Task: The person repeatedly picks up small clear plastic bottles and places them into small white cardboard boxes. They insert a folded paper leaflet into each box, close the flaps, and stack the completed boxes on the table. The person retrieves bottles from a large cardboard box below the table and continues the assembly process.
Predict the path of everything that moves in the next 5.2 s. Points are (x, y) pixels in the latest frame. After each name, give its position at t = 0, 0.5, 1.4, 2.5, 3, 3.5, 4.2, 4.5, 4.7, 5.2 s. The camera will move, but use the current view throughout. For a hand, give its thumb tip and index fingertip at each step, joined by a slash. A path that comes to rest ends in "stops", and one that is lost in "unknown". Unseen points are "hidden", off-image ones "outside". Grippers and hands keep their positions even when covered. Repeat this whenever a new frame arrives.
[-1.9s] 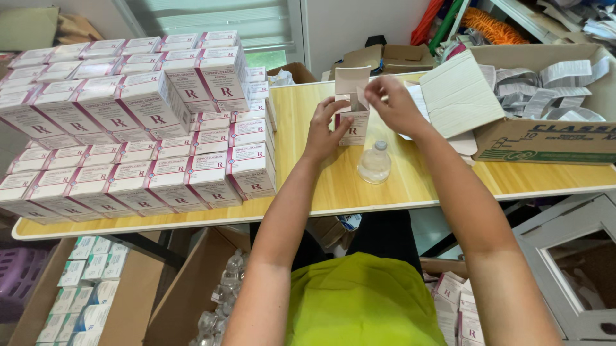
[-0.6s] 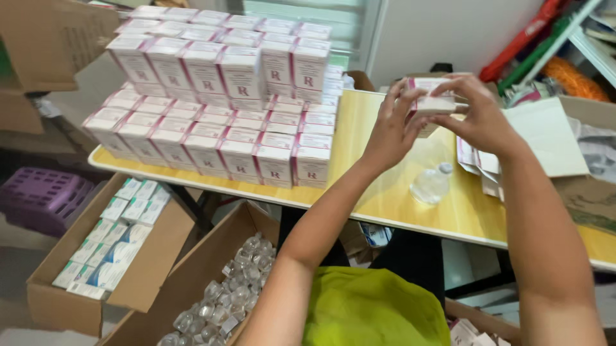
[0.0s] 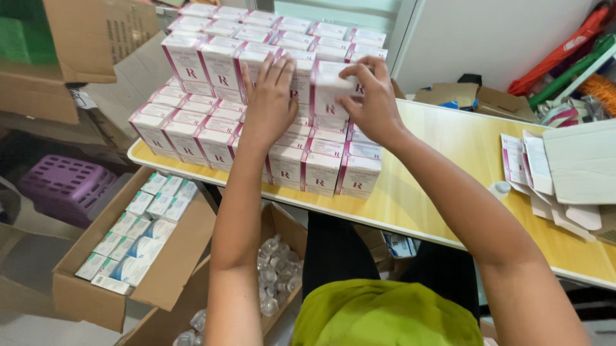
white and pink Rx box: (335, 91) (331, 82) (360, 88) stops
small clear plastic bottle: (497, 193) (497, 193) (491, 200) (474, 187) (483, 185) (447, 159) stops
folded paper leaflet: hidden hidden hidden (529, 151) (494, 193) (459, 161) (474, 160) (484, 160) stops
white and pink Rx box: hidden hidden hidden hidden hidden (536, 187) (547, 198) (542, 207) (558, 223) (557, 207)
left hand: (293, 97)/(291, 59) (309, 103)/(315, 57) (484, 222)/(480, 168) (462, 204)/(465, 168) (463, 204)/(467, 161) (436, 178)/(425, 144) (467, 189)/(463, 144) (512, 250)/(533, 193) (543, 248)/(562, 206) (532, 233)/(550, 166)
right hand: (338, 99)/(344, 75) (332, 97)/(332, 64) outside (535, 152)/(531, 145) (468, 166)/(458, 159) (532, 203)/(545, 196) (558, 224)/(559, 231) (600, 274)/(603, 289) outside outside

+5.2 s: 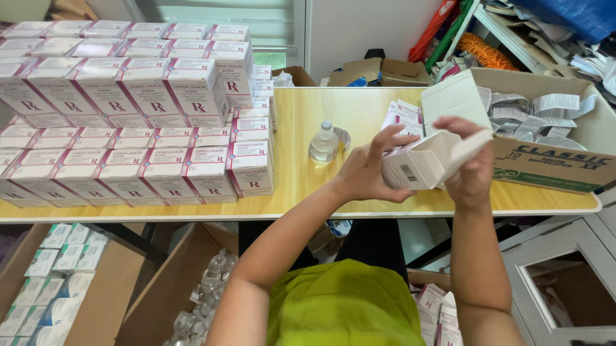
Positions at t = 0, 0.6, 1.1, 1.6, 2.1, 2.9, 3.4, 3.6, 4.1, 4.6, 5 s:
small clear plastic bottle: (323, 144) (323, 144) (323, 144) (323, 144) (332, 141) (343, 137) (350, 135) (352, 133) (382, 102) (376, 160) (370, 168)
folded paper leaflet: (343, 137) (343, 137) (343, 137) (343, 137) (343, 137) hidden hidden hidden (364, 105) (360, 161) hidden
white and pink Rx box: (422, 161) (399, 157) (402, 169) (426, 120) (328, 147) (314, 143) (325, 146) (326, 147) (334, 145) (342, 162) (341, 159)
left hand: (412, 189)/(407, 127) (404, 187)/(410, 180) (401, 192)/(403, 193) (404, 209)/(399, 164) (339, 164)/(305, 124) (324, 149)/(310, 128) (322, 141)/(334, 140) (331, 148)/(330, 134) (341, 168)/(318, 128) (347, 180)/(333, 138) (341, 172)/(330, 140)
right hand: (475, 168)/(461, 124) (439, 162)/(438, 156) (423, 165)/(427, 146) (428, 165)/(467, 145) (352, 125)/(355, 111) (338, 158)/(335, 131) (347, 158)/(341, 123) (344, 153)/(346, 124) (364, 125)/(381, 86) (373, 183)/(367, 143) (363, 185)/(357, 152)

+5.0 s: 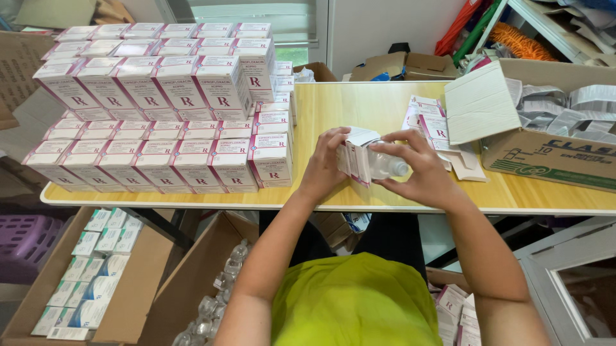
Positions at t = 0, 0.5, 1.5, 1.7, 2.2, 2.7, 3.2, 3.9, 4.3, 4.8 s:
small clear plastic bottle: (385, 164) (379, 181) hidden hidden hidden (357, 161) (361, 168) hidden hidden (364, 160)
white and pink Rx box: (358, 156) (363, 162) (363, 167) (366, 168) (362, 163) (355, 159) (357, 159) (367, 167) (368, 166) (361, 162)
left hand: (358, 169)/(347, 136) (359, 172)/(355, 145) (366, 182)/(358, 148) (366, 183)/(358, 153) (365, 176)/(351, 147) (362, 175)/(342, 143) (366, 179)/(346, 148) (363, 178)/(359, 152) (365, 180)/(358, 148) (365, 179)/(352, 139)
right hand: (379, 182)/(373, 149) (388, 191)/(371, 171) (371, 180)/(371, 164) (377, 182)/(375, 171) (381, 200)/(363, 179) (380, 204)/(354, 175) (385, 204)/(362, 176) (372, 211)/(364, 196) (374, 206)/(365, 185) (373, 201)/(363, 179)

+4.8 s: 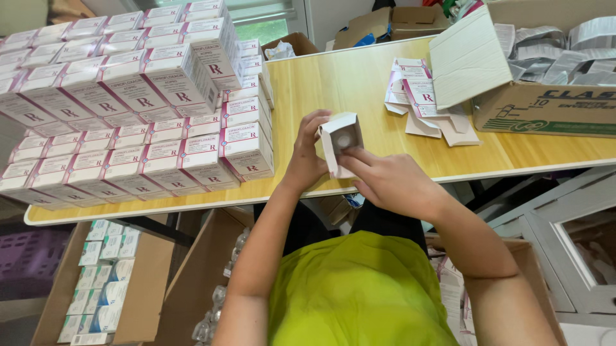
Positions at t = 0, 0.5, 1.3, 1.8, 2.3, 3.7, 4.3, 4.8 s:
small clear plastic bottle: (344, 141) (350, 124) hidden hidden hidden hidden hidden hidden
left hand: (349, 160)/(329, 119) (343, 144)/(323, 111) (344, 152)/(326, 119) (348, 154)/(344, 133) (349, 150)/(341, 126) (123, 202)/(97, 202) (203, 318)/(197, 316) (209, 309)/(203, 311)
right hand: (358, 184)/(345, 161) (364, 125)/(359, 111) (360, 130)/(357, 126) (361, 140)/(359, 135) (362, 143)/(358, 111) (131, 249)/(99, 246) (233, 294)/(224, 288) (250, 308)/(240, 301)

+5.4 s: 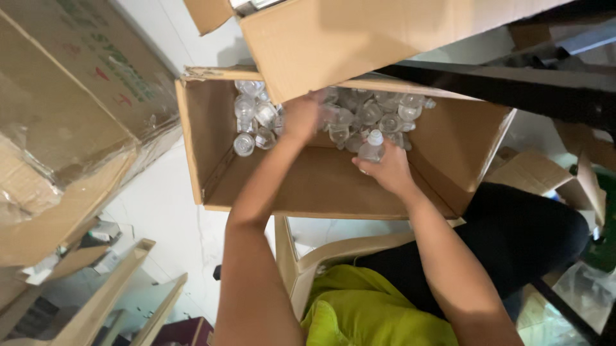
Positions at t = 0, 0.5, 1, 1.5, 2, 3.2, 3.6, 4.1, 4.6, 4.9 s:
small clear plastic bottle: (372, 148) (372, 154) (361, 169) (367, 160) (406, 265) outside outside outside outside outside
small clear plastic bottle: hidden hidden hidden (320, 166) (357, 233) outside outside outside outside outside
bunch of folded paper leaflets: hidden hidden hidden (335, 150) (385, 195) outside outside outside hidden hidden
left hand: (331, 112)/(323, 92) (308, 121)/(297, 101) (321, 144)/(315, 135) (335, 163)/(333, 151) (361, 215)/(366, 192) outside outside outside outside outside
right hand: (355, 163)/(365, 142) (360, 167)/(374, 143) (353, 182)/(361, 157) (357, 172)/(367, 147) (387, 259)/(393, 245) outside outside outside outside outside

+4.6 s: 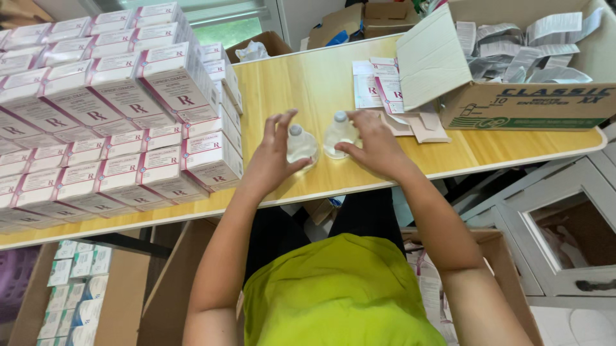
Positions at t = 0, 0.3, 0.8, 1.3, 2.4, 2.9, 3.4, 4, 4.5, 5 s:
small clear plastic bottle: (340, 136) (310, 134) (310, 134) (310, 134) (310, 134) (310, 134) (310, 134) (310, 134) (310, 134) (316, 136)
small clear plastic bottle: (300, 147) (282, 118) stops
white and pink Rx box: (391, 93) (391, 93) (404, 83) (385, 141) (344, 174) (336, 189) (307, 149) (337, 82) (341, 93) (341, 93)
left hand: (310, 162)/(293, 108) (297, 140)/(272, 93) (326, 150)/(300, 106) (371, 181)/(412, 128) (348, 190)/(341, 140) (341, 202)/(318, 143) (273, 136)/(255, 122) (296, 130)/(281, 113) (306, 133)/(285, 116) (333, 152)/(310, 113)
right hand: (335, 145)/(345, 112) (348, 122)/(354, 91) (421, 119)/(431, 125) (422, 126)/(434, 128) (388, 105)/(386, 75) (357, 182)/(349, 165) (357, 194)/(362, 112) (332, 98)/(351, 45) (494, 38)/(506, 22) unknown

